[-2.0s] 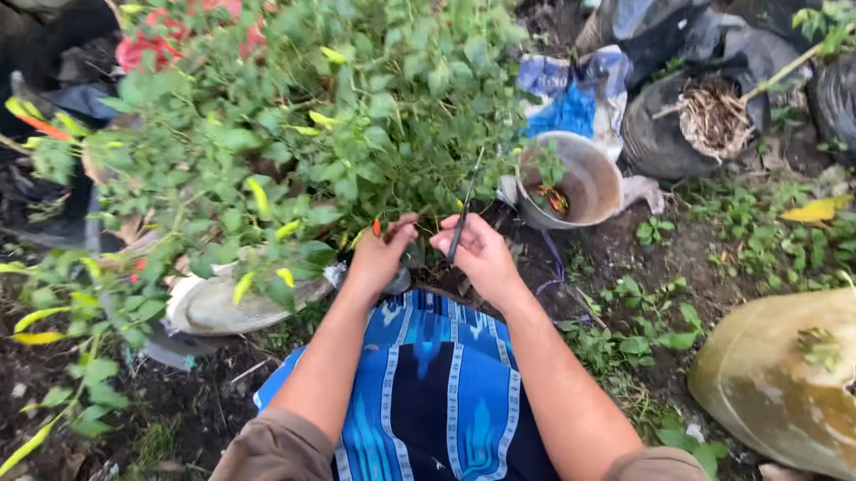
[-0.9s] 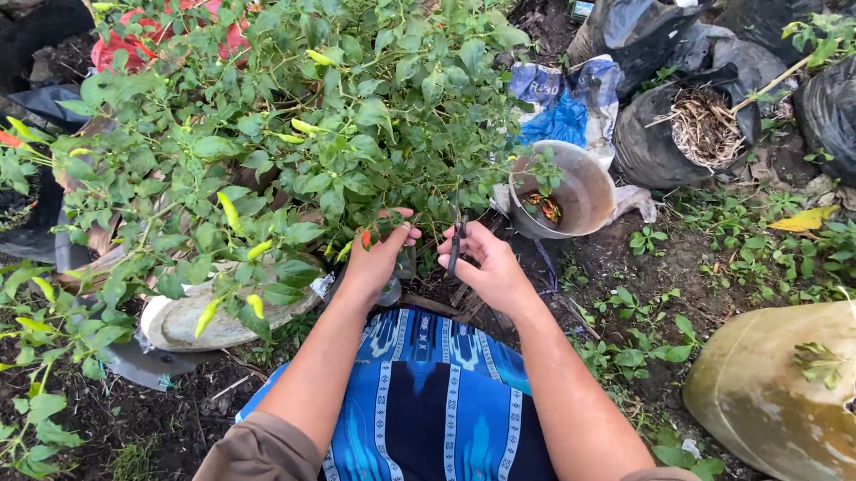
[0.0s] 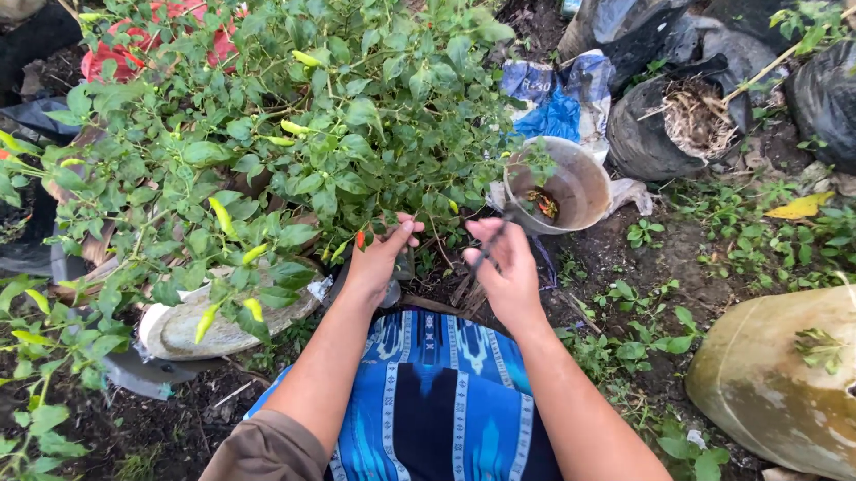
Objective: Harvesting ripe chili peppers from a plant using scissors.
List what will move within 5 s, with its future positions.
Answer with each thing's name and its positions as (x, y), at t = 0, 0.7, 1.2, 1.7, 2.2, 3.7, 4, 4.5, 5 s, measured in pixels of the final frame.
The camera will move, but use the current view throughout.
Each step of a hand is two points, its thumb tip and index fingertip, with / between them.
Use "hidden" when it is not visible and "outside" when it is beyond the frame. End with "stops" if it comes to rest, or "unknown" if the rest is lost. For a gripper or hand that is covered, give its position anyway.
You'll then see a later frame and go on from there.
black-handled scissors: (494, 238) (500, 227) (473, 218) (475, 212) (470, 212) (454, 249) (454, 251) stops
left hand: (409, 225)/(412, 220) (418, 222)/(420, 225) (421, 221)/(433, 227) (426, 226)/(436, 216) (439, 247)/(441, 236) (430, 238)/(434, 235) stops
right hand: (468, 253)/(483, 227) (475, 252)/(487, 244) (466, 254)/(483, 228) (470, 244)/(483, 220) (468, 246)/(479, 221) (438, 281)/(440, 280) (442, 283)/(443, 278) (446, 283)/(443, 284) (446, 286)/(445, 292)

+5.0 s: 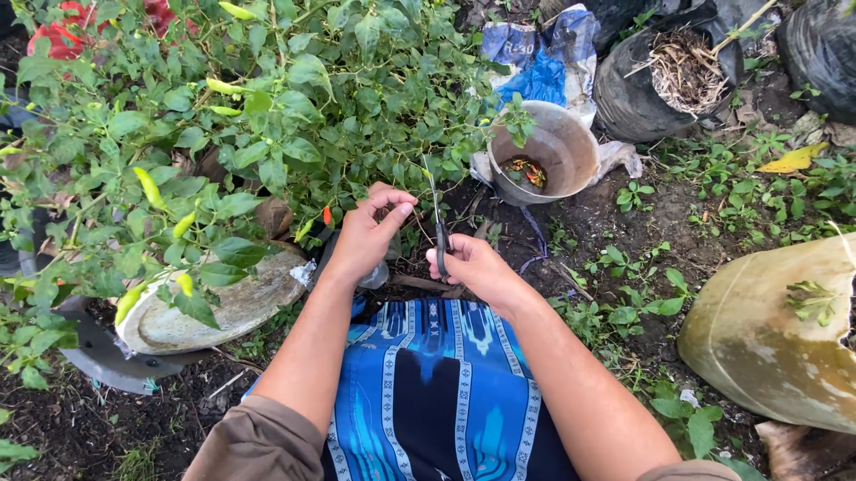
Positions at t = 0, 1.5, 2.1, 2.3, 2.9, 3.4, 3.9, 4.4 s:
right hand: (431, 254)/(431, 260) (435, 256)/(441, 269) (439, 257)/(445, 268) (440, 256)/(446, 268) (442, 254)/(448, 266) (444, 254)/(454, 269) (452, 260)/(463, 271) (448, 264)/(458, 274)

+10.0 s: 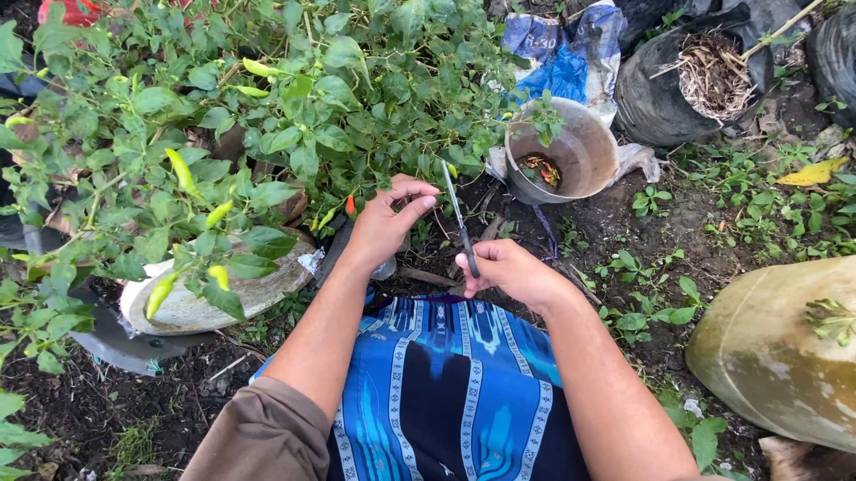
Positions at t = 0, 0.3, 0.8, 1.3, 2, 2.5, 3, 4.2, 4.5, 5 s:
black-handled scissors: (460, 220) (457, 224) (454, 225) (461, 231) (454, 239) (448, 233) stops
left hand: (432, 203)/(435, 196) (433, 203)/(434, 197) (433, 205)/(436, 201) (429, 200)/(428, 196) (429, 203)/(426, 198) (427, 203)/(426, 199) (419, 198)/(426, 190) (418, 196)/(413, 174) (420, 196)/(419, 178) (406, 181)/(413, 180)
right hand: (458, 259)/(467, 279) (456, 264)/(460, 283) (452, 267)/(461, 284) (459, 268)/(462, 289) (453, 281)/(452, 296) (449, 274)/(448, 290) (450, 271)/(450, 286) (446, 269)/(451, 281) stops

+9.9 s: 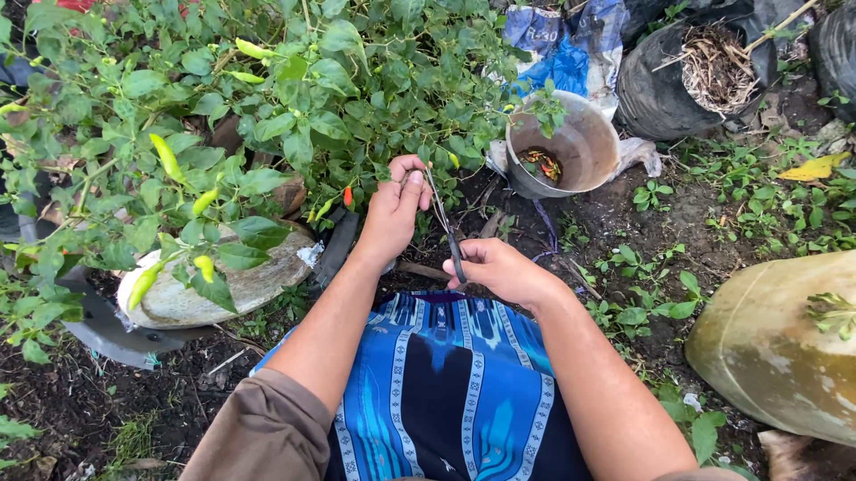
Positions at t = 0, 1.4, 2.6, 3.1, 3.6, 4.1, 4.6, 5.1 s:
left hand: (419, 174)/(428, 170) (427, 177)/(435, 175) (426, 179)/(436, 168) (424, 178)/(427, 164) (429, 182)/(422, 163) (431, 186)/(413, 161) (438, 193)/(419, 163) (437, 190)/(419, 161)

